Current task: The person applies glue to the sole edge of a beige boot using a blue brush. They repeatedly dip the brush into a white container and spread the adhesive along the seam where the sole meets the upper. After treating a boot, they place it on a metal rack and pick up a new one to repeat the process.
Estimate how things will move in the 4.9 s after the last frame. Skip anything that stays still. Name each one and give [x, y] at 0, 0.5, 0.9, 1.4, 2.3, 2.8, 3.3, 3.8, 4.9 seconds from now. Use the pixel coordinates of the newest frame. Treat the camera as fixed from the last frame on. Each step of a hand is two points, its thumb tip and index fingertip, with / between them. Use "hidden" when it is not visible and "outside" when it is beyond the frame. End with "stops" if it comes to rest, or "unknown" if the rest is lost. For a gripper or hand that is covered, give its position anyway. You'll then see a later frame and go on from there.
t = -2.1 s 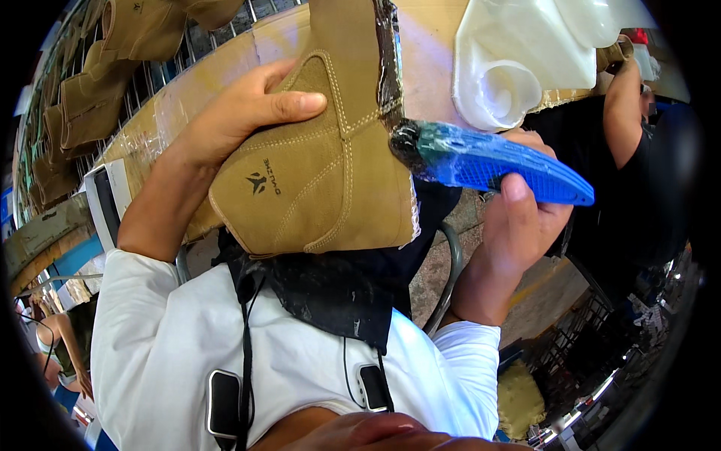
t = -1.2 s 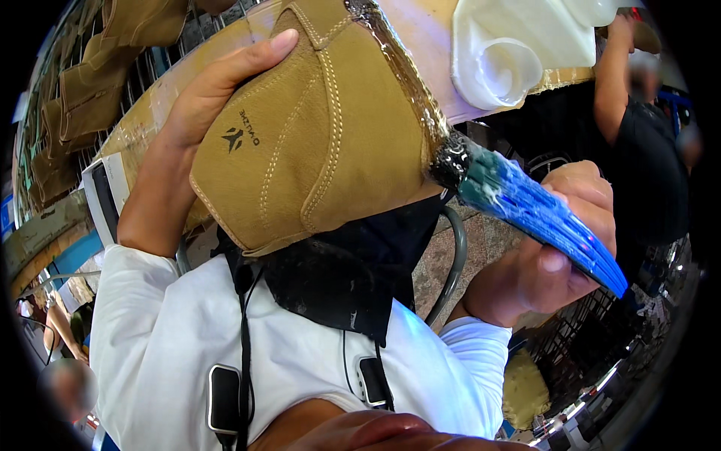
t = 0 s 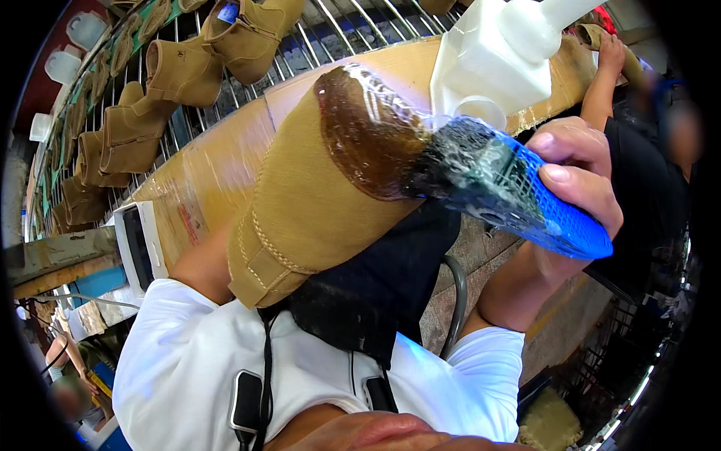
beige suede ankle boot: [327, 186] [317, 174] [319, 21] outside outside outside stops
beige suede ankle boot: [250, 36] [250, 36] [250, 36] [250, 36] [250, 36] [156, 76] [131, 234] [194, 239] [77, 191]
blue glue brush: [513, 186] [513, 135] [548, 162] [541, 154] [530, 161] hidden hidden hidden hidden
left hand: [349, 139]/[387, 140] [318, 135]/[353, 133] outside/[329, 0] outside [320, 11]/outside [214, 45]/[199, 49] [218, 219]/[201, 223] [261, 151]/[242, 109] [198, 145]/[151, 74]
right hand: [535, 206]/[546, 165] [533, 154]/[526, 125] [562, 178]/[552, 168] [559, 170]/[549, 155] [553, 181]/[539, 168] [543, 141]/[525, 127] [531, 129]/[511, 115] [530, 149]/[511, 133] [537, 144]/[521, 130]

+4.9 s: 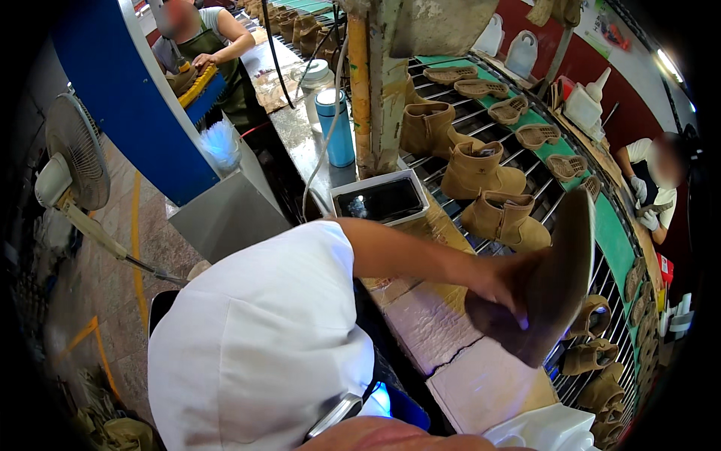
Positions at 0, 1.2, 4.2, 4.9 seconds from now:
beige suede ankle boot: [541, 284] [437, 373] [436, 371] [384, 335]
left hand: [518, 329]/[562, 273] [467, 389]/[507, 391] [468, 380]/[503, 394] [472, 389]/[503, 392]

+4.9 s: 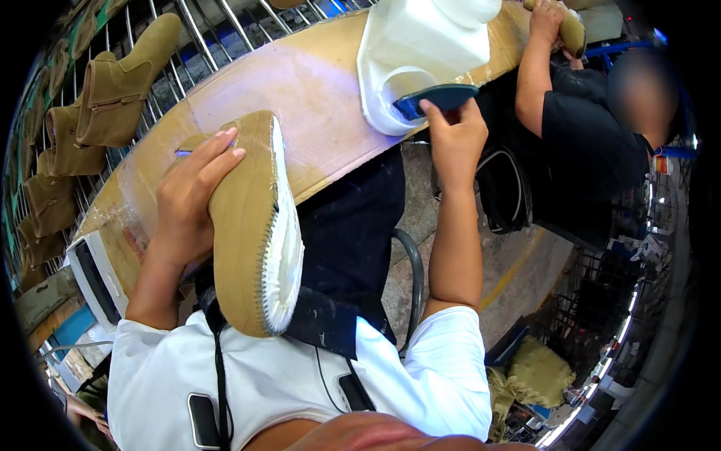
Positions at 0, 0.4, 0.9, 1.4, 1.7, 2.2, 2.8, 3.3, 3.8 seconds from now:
blue glue brush: [436, 99] [416, 94] [453, 117] [330, 106] [330, 123] [334, 157] [342, 162] [333, 142] [318, 215]
left hand: [243, 191]/[240, 152] [245, 193]/[239, 155] [246, 198]/[242, 163] [249, 211]/[254, 188] [245, 209]/[256, 194] [246, 207]/[259, 193] [243, 202]/[244, 189] [245, 201]/[244, 187] [242, 201]/[246, 184]
right hand: [428, 105]/[439, 100] [406, 104]/[414, 92] [452, 113]/[455, 112] [332, 104]/[332, 101] [333, 120]/[334, 116] [342, 161]/[343, 141] [352, 163]/[352, 140] [339, 147]/[344, 126] [358, 242]/[362, 204]

